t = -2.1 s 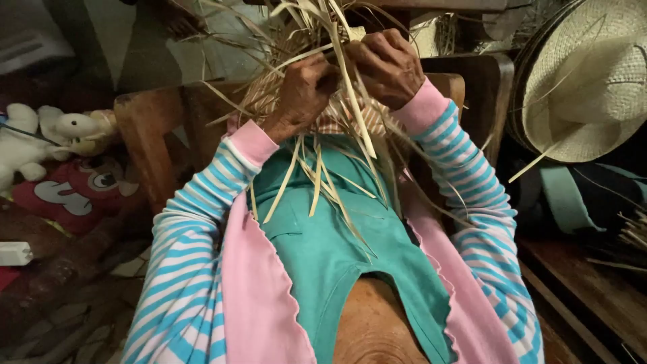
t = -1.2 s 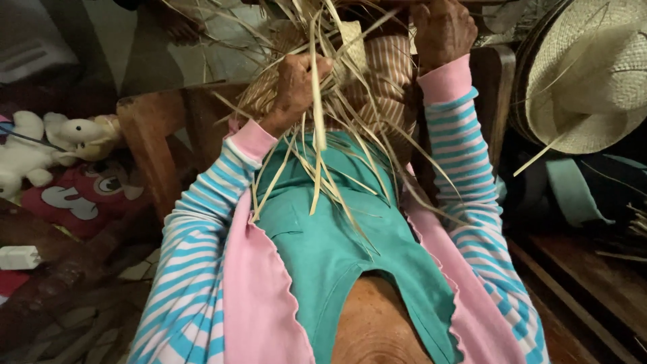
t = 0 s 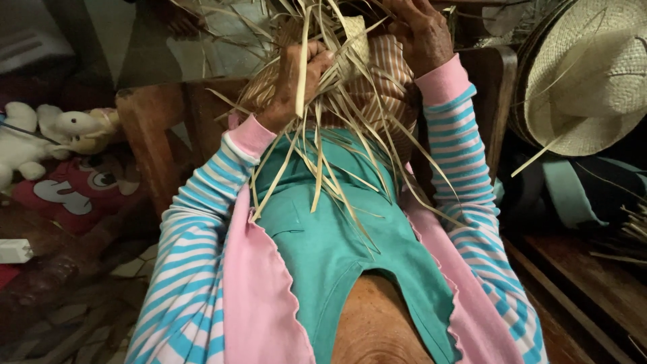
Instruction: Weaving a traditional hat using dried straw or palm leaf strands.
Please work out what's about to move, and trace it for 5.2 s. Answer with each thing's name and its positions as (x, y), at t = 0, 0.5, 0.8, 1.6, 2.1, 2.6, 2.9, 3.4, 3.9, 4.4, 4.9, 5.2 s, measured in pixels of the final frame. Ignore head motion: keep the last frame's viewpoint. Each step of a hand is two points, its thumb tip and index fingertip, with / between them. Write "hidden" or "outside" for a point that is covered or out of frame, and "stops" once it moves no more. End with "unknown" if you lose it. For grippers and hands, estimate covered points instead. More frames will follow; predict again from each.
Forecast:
partly woven straw hat with loose strands: (339, 51) (338, 51) (340, 51) (341, 56) (336, 54) (333, 53) (332, 58) (337, 64) (342, 55) (340, 57) stops
left hand: (333, 52)/(329, 66) (333, 54)/(330, 65) (334, 56)/(328, 68) (333, 54)/(329, 59) (339, 59)/(340, 55) (336, 59)/(340, 52) (340, 72)/(341, 68) (337, 63)/(339, 72) (337, 53)/(337, 57) (341, 55)/(339, 70) (344, 60)/(340, 70) (342, 61)/(340, 72)
right hand: (399, 22)/outside (397, 20)/(387, 4) (392, 22)/(388, 15) (360, 42)/(359, 40) (344, 39)/(349, 41) (340, 46)/(334, 43) (333, 52)/(331, 57) (345, 90)/(342, 99) (370, 56)/(365, 49) (356, 59)/(348, 62) (342, 63)/(341, 58) (349, 51)/(344, 56)

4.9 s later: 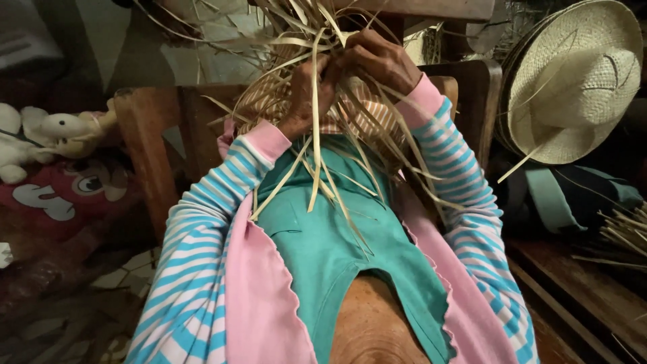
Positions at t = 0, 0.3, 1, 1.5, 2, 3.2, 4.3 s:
left hand: (343, 63)/(338, 73) (342, 64)/(338, 75) (342, 65)/(344, 68) (341, 71)/(330, 80) (336, 69)/(338, 68) (342, 58)/(332, 66) (345, 63)/(339, 56)
right hand: (343, 64)/(341, 59) (348, 55)/(344, 59) (357, 52)/(351, 38) (357, 61)/(355, 51) (351, 56)/(350, 54) (367, 63)/(364, 55) (351, 61)/(363, 59)

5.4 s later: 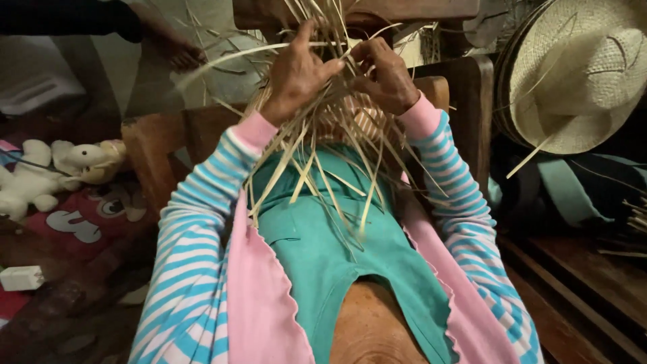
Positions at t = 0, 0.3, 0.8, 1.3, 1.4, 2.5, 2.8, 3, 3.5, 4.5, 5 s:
left hand: (340, 57)/(319, 22) (339, 73)/(316, 85) (337, 71)/(334, 74) (334, 78)/(332, 79) (336, 81)/(334, 81) (343, 84)/(339, 78) (339, 77)/(338, 86) (336, 76)/(336, 70) (332, 80)/(334, 71) (340, 72)/(338, 76) (332, 55)/(326, 68)
right hand: (352, 81)/(357, 59) (350, 85)/(356, 62) (343, 76)/(344, 71) (335, 68)/(332, 66) (334, 64)/(338, 67) (348, 55)/(353, 65) (400, 28)/(388, 32) (395, 17)/(392, 27) (334, 68)/(340, 62) (349, 93)/(348, 92) unknown

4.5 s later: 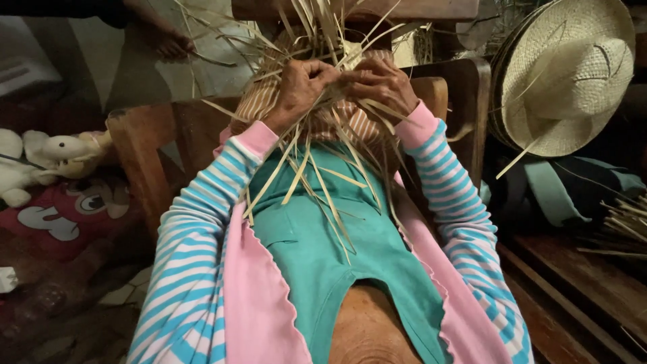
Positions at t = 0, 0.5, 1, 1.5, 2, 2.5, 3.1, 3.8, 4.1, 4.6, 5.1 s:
left hand: (339, 71)/(336, 75) (330, 53)/(323, 66) (332, 55)/(318, 63) (329, 55)/(317, 65) (333, 62)/(321, 76) (327, 55)/(311, 72) (329, 58)/(326, 74) (329, 53)/(317, 68) (327, 71)/(331, 77) (324, 71)/(328, 69) (338, 75)/(339, 71)

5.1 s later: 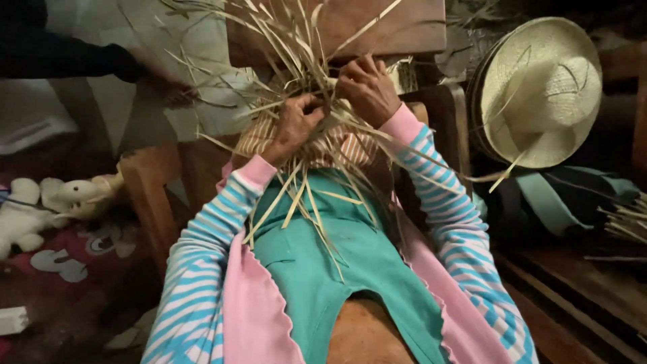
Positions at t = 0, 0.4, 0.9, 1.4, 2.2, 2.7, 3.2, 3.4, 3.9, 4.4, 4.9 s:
left hand: (327, 109)/(328, 106) (316, 107)/(308, 117) (314, 110)/(322, 104) (331, 111)/(324, 107) (328, 103)/(318, 96) (316, 106)/(315, 78) (306, 121)/(309, 105) (313, 122)/(311, 113) (322, 104)/(325, 100) (327, 109)/(331, 97) (327, 112)/(339, 95)
right hand: (338, 88)/(342, 93) (330, 71)/(337, 74) (342, 117)/(338, 119) (330, 123)/(325, 121) (338, 91)/(336, 98) (324, 77)/(319, 72) (340, 85)/(331, 78) (353, 89)/(334, 74) (348, 108)/(339, 99) (339, 107)/(332, 94) (329, 128)/(340, 107)

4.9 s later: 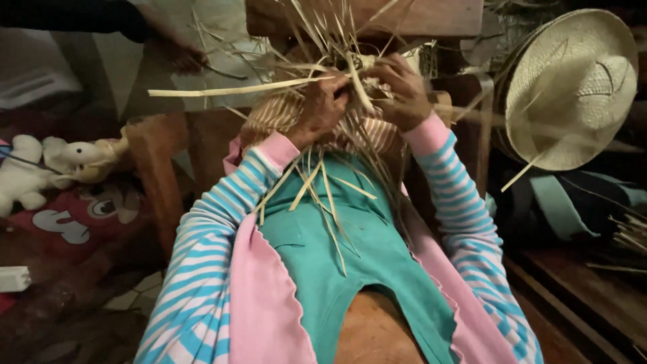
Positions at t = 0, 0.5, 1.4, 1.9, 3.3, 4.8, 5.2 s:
left hand: (347, 92)/(361, 75) (349, 80)/(349, 85) (350, 85)/(346, 92) (351, 86)/(350, 88) (340, 87)/(337, 100) (364, 110)/(346, 74) (343, 93)/(357, 76)
right hand: (349, 110)/(363, 89) (364, 85)/(367, 91) (484, 39)/(422, 35) (365, 73)/(363, 73) (380, 74)/(378, 77) (375, 74)/(364, 79) (377, 85)/(383, 56)

